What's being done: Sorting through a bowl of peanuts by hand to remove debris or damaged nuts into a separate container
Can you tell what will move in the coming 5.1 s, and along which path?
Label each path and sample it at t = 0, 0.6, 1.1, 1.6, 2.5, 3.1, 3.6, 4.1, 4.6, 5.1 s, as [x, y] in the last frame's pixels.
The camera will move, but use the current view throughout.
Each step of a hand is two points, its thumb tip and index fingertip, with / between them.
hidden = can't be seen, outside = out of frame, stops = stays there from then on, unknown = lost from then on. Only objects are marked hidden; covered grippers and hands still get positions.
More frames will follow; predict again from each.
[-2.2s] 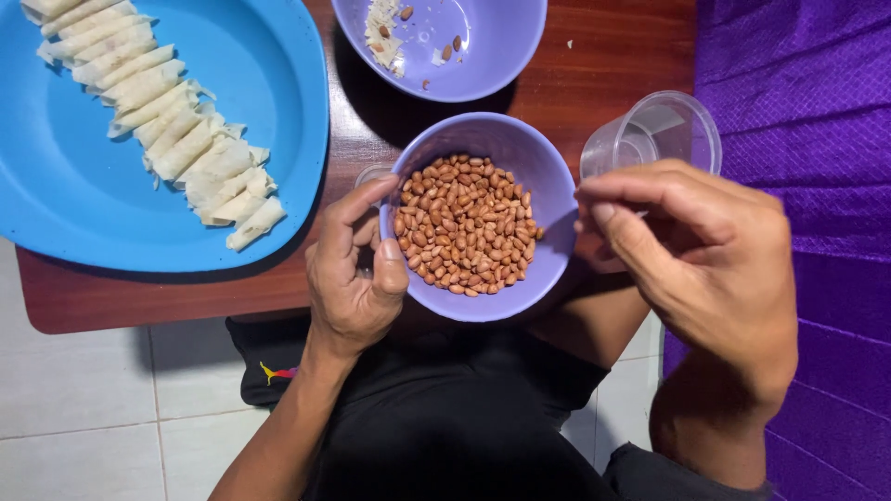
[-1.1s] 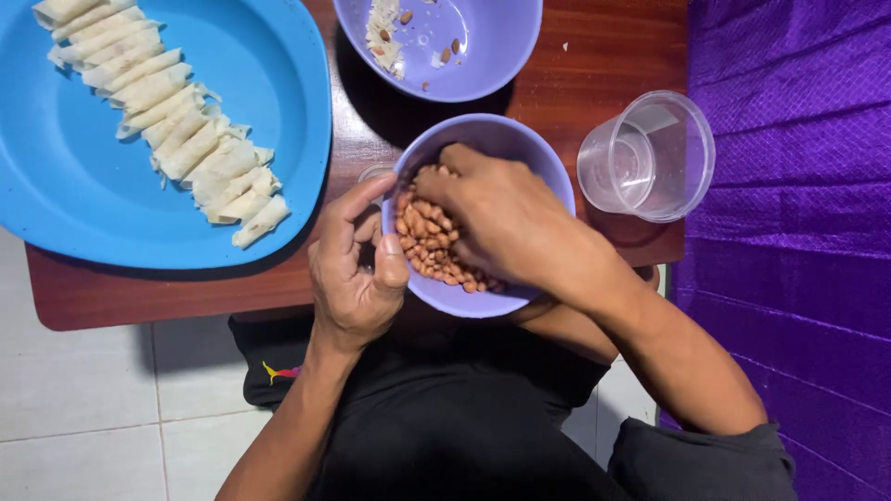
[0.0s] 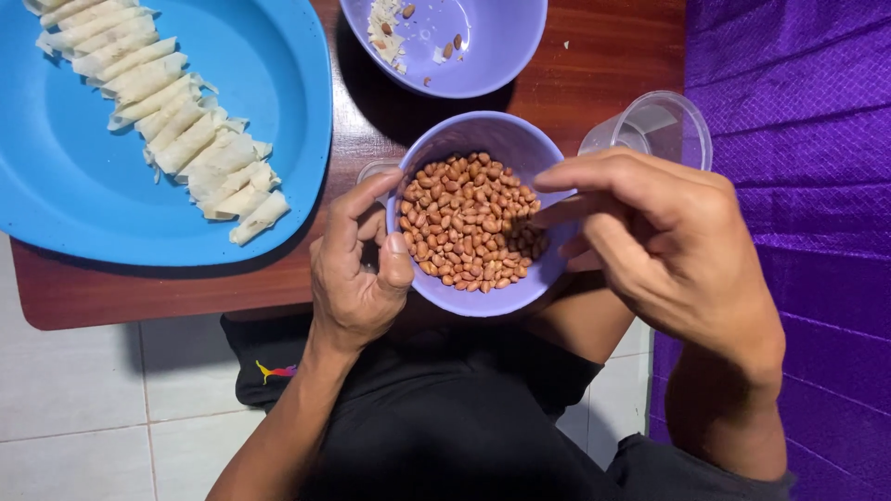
left hand: [401, 239]/[391, 179] [401, 238]/[387, 179] [408, 306]/[422, 249] [468, 374]/[492, 345] [438, 318]/[456, 285] [433, 263]/[439, 235] [495, 259]/[520, 210] [510, 211]/[547, 186] [480, 287]/[517, 218] [493, 203]/[516, 194]
right hand: [606, 211]/[542, 184] [572, 227]/[548, 222] [549, 309]/[539, 292] [518, 361]/[506, 342] [527, 310]/[511, 297] [582, 243]/[584, 225] [609, 285]/[551, 263] [605, 273]/[552, 258] [615, 281]/[562, 250] [610, 276]/[558, 252]

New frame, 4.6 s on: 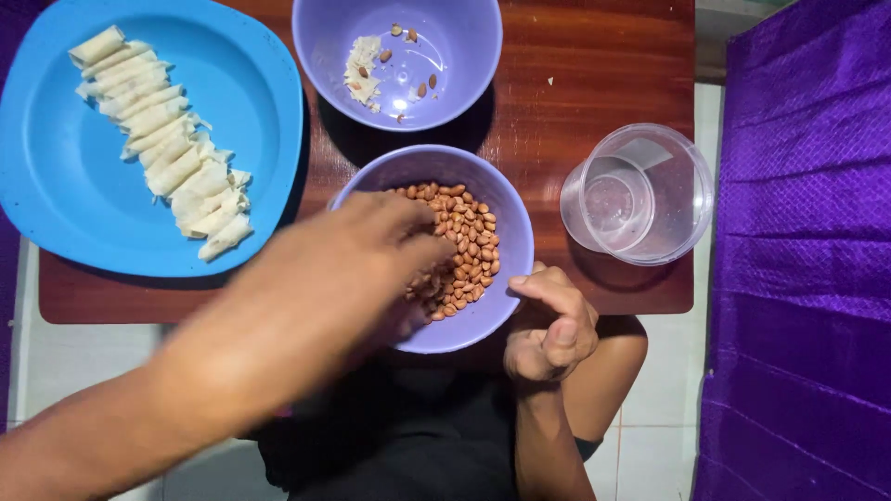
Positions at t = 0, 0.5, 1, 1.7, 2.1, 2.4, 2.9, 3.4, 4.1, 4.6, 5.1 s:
small pale peanut piece: hidden hidden hidden hidden hidden [470, 306] [406, 161] hidden hidden hidden hidden
left hand: [409, 315]/[453, 247] [447, 232]/[473, 223] [458, 268]/[465, 244] [457, 298]/[439, 306] [469, 297]/[443, 297] [466, 302]/[436, 306] [394, 167]/[394, 171] [405, 211]/[415, 188] [378, 288]/[412, 258] [361, 275]/[374, 240] [424, 298]/[436, 286]
right hand: [568, 323]/[522, 286] [560, 317]/[517, 287] [558, 314]/[518, 285] [557, 314]/[520, 289] [556, 311]/[521, 287] [556, 311]/[521, 282] [565, 295]/[545, 257] [578, 257]/[560, 241] [580, 299]/[513, 268] [590, 314]/[540, 262] [582, 316]/[529, 267]

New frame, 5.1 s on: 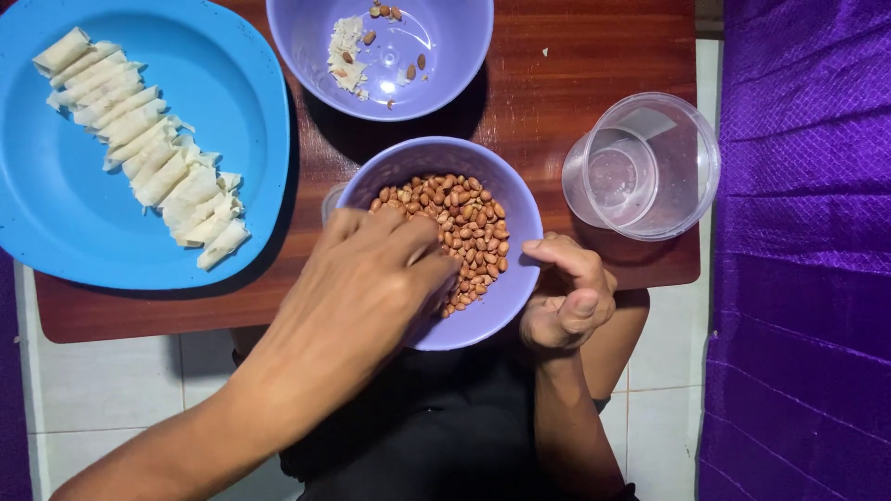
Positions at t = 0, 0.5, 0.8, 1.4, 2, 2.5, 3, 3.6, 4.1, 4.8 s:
small brown peanut: hidden hidden hidden [427, 236] [408, 90] hidden hidden hidden hidden hidden
left hand: [432, 291]/[443, 278] [462, 241]/[460, 243] [464, 244]/[456, 253] [392, 239]/[439, 226] [401, 99]/[415, 93] [448, 255]/[422, 271] [424, 272]/[421, 263] [452, 219]/[465, 202] [466, 205]/[453, 210] [425, 257]/[423, 245]
right hand: [593, 297]/[535, 249] [589, 294]/[531, 246] [585, 287]/[531, 245] [576, 284]/[530, 242] [579, 281]/[530, 239] [571, 277]/[529, 235] [569, 279]/[527, 236] [567, 283]/[524, 239] [565, 285]/[521, 239] [570, 274]/[542, 230]

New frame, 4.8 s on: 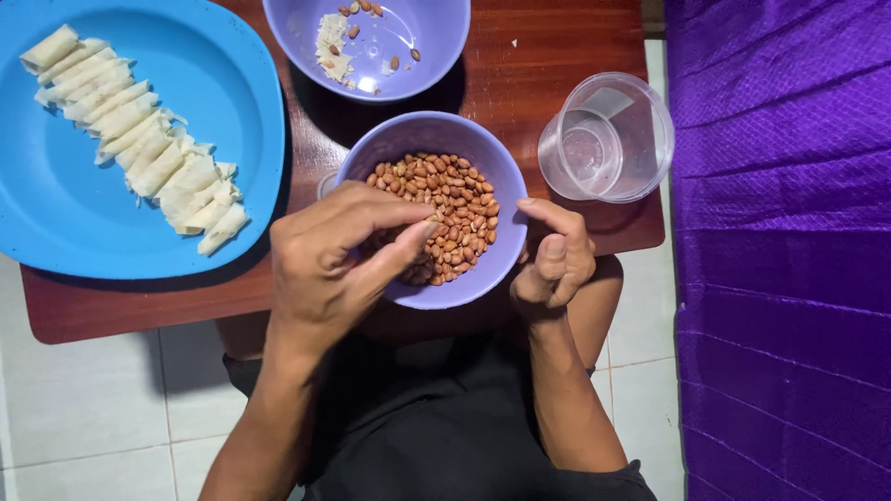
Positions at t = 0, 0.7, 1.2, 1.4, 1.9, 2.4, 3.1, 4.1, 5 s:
peanut with flaking skin: [436, 218] [433, 245] [432, 248] [431, 248] [436, 265] [419, 234] hidden hidden hidden
left hand: [430, 222]/[428, 211] [427, 254]/[434, 237] [420, 264]/[423, 259] [422, 262]/[429, 262] [425, 273]/[431, 279] [415, 243]/[416, 246] [340, 121]/[360, 92] [352, 201]/[341, 144] [354, 202]/[346, 147]
right hand: [558, 239]/[529, 205] [446, 248]/[444, 236] [447, 250]/[447, 244] [444, 258]/[443, 247] [450, 269]/[452, 267] [484, 239]/[491, 232] [539, 157]/[505, 154] [517, 133]/[490, 110] [545, 184]/[503, 169]

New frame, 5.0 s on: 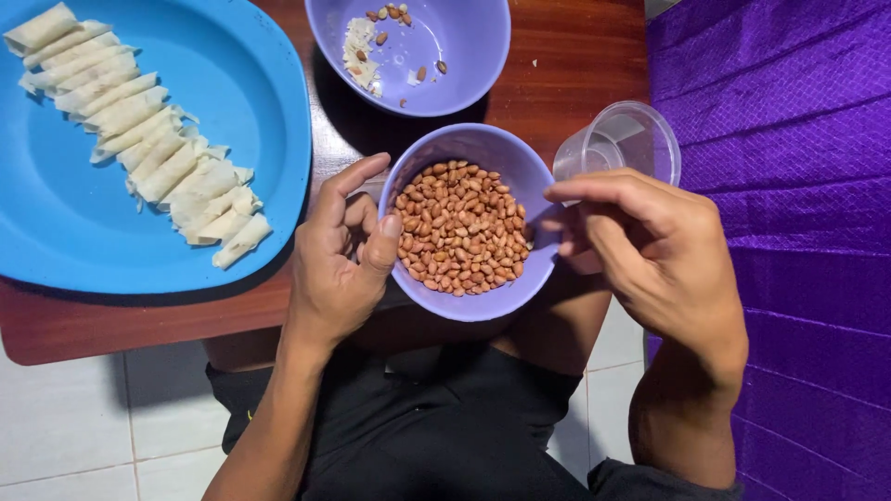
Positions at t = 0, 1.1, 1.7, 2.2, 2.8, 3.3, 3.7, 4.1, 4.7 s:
purple bowl full of peanuts: [469, 223] [473, 221] [476, 236] [476, 246] [472, 240] [482, 237] [488, 235] [482, 222] [471, 223]
left hand: [394, 219]/[381, 160] [399, 217]/[386, 157] [400, 221]/[394, 166] [402, 234]/[405, 177] [402, 221]/[408, 177] [409, 223]/[410, 173] [406, 231]/[402, 185] [397, 219]/[394, 179] [391, 219]/[392, 179]
right hand: [593, 210]/[552, 194] [437, 261]/[424, 210] [516, 223]/[476, 206] [581, 198]/[539, 193] [565, 195]/[533, 182] [563, 188]/[524, 173] [570, 194]/[532, 187] [452, 280]/[413, 209] [525, 192]/[498, 177]

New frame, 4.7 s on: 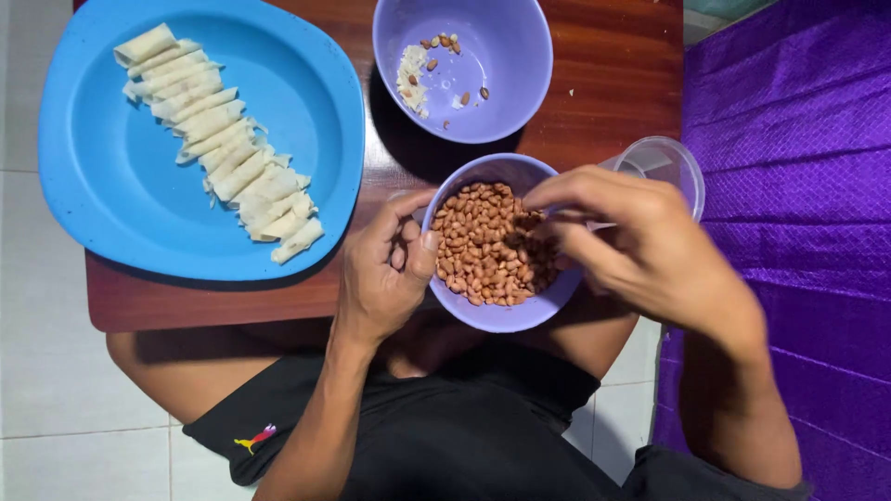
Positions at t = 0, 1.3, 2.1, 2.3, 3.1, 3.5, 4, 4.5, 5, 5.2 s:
right hand: [553, 225]/[531, 210] [599, 216]/[587, 208] [529, 278]/[521, 254] [514, 272]/[504, 247] [539, 252]/[539, 238] [513, 262]/[521, 267] [468, 252]/[458, 228] [508, 247]/[499, 239] [479, 287]/[445, 235] [470, 252]/[480, 229]

